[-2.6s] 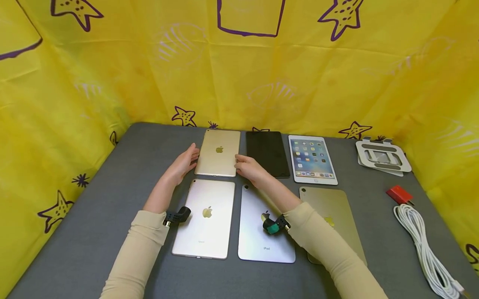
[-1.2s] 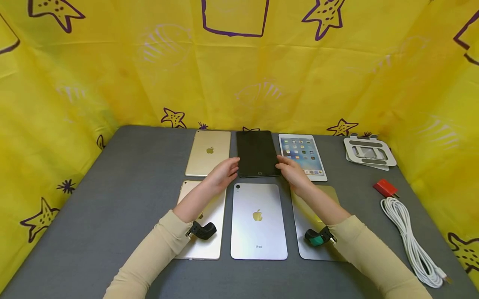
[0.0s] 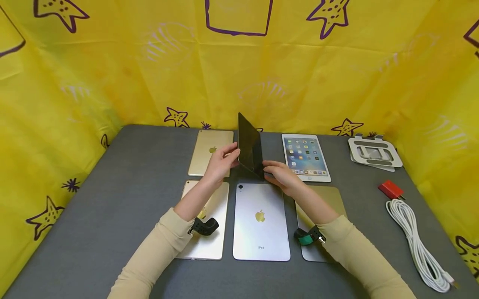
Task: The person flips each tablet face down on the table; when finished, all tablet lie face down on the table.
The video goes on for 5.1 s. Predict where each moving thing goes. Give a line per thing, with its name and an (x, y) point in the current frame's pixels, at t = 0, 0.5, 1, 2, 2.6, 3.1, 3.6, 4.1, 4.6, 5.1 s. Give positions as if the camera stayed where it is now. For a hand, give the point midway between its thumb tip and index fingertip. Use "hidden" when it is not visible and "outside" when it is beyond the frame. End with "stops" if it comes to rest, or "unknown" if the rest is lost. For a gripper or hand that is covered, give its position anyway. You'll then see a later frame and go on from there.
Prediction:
dark gray iPad with black screen: (250, 147) (250, 145) (252, 145) (262, 143) (264, 149) (258, 154) stops
left hand: (236, 147) (245, 142) (250, 142) (264, 153) (251, 161) (240, 155) (238, 153) (237, 152) (241, 150) (275, 151)
right hand: (262, 166) (252, 152) (249, 128) (267, 130) (279, 140) (277, 153) (272, 158) (271, 159) (275, 156) (318, 148)

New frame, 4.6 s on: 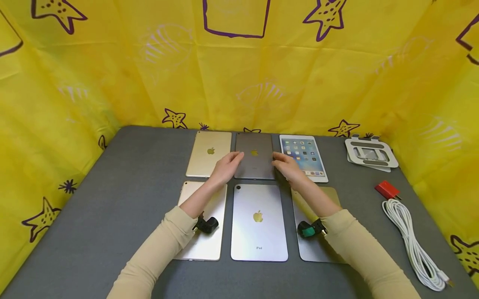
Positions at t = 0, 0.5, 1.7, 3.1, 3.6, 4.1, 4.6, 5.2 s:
gold iPad with white front and lit screen: (302, 157) (302, 157) (298, 151) (292, 144) (296, 146) (306, 151) (305, 156) (304, 156)
left hand: (238, 151) (272, 152) (286, 155) (293, 144) (289, 153) (287, 157) stops
right hand: (272, 156) (315, 148) (310, 166) (291, 128) (301, 129) (323, 143) (325, 158) (319, 169)

